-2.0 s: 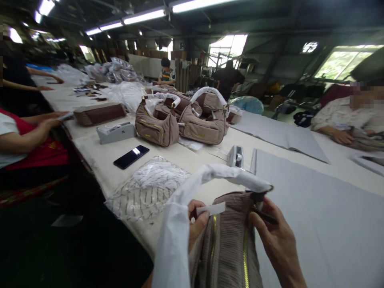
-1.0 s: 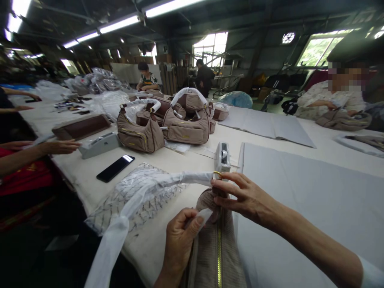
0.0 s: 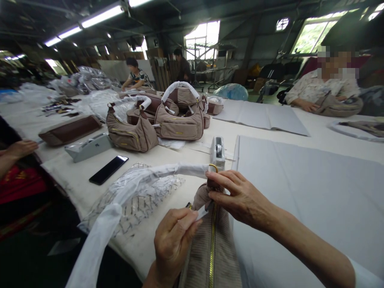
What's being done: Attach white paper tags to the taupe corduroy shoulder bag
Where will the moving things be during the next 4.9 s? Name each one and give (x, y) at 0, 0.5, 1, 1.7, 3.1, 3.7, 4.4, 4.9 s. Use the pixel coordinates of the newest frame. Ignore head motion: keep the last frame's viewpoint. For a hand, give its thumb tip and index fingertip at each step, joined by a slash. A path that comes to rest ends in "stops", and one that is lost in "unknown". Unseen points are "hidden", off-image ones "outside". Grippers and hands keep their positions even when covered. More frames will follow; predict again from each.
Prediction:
taupe corduroy shoulder bag: (210, 244) (218, 240) (211, 231) (211, 231) (207, 230) (209, 230) (212, 213) hidden
white paper tag: (202, 212) (206, 210) (207, 209) (199, 206) (192, 210) (195, 212) (201, 208) hidden
left hand: (197, 220)/(201, 215) (210, 213)/(213, 206) (209, 208)/(207, 214) (204, 202)/(207, 199) (196, 209)/(199, 205) (195, 209)/(198, 210) (207, 204)/(202, 215) unknown
right hand: (218, 195)/(211, 196) (221, 202)/(209, 197) (226, 203)/(218, 200) (213, 196)/(208, 202) (203, 197)/(202, 205) (214, 206)/(201, 201) (232, 173)/(229, 167) (223, 153)/(222, 157)

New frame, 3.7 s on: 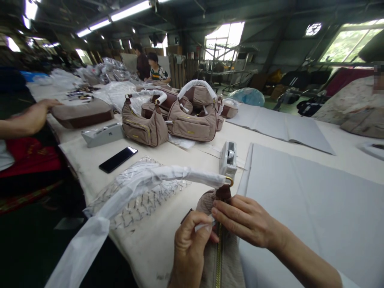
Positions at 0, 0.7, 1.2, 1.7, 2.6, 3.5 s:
taupe corduroy shoulder bag: (221, 250) (223, 227) hidden hidden (207, 238) (223, 256)
white paper tag: (205, 224) (211, 218) hidden hidden (212, 213) (216, 216)
piece of clear tape: hidden hidden (234, 163) (229, 180) (215, 216) (221, 212)
left hand: (206, 220)/(208, 221) (218, 217)/(211, 226) unknown
right hand: (229, 222)/(214, 212) (247, 185)/(245, 177) (235, 160)/(234, 164) (234, 175)/(234, 179) (212, 215)/(225, 226) (220, 223)/(230, 211)

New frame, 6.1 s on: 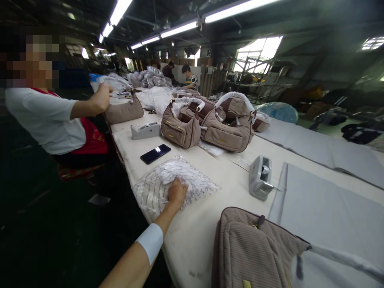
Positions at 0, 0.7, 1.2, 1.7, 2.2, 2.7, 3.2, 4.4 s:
taupe corduroy shoulder bag: (255, 254) (255, 254) (255, 254) (263, 278) (260, 271) (260, 263) (261, 257) (258, 256)
white paper tag: hidden (176, 191) (234, 252) (245, 237) (243, 241) (245, 236) (248, 241) (244, 223)
left hand: (187, 184)/(184, 182) (173, 191)/(175, 187) (225, 244)/(225, 232) (249, 229)/(243, 236) (247, 230)/(240, 236) (246, 227)/(243, 235) (249, 234)/(246, 241) (247, 215)/(244, 222)

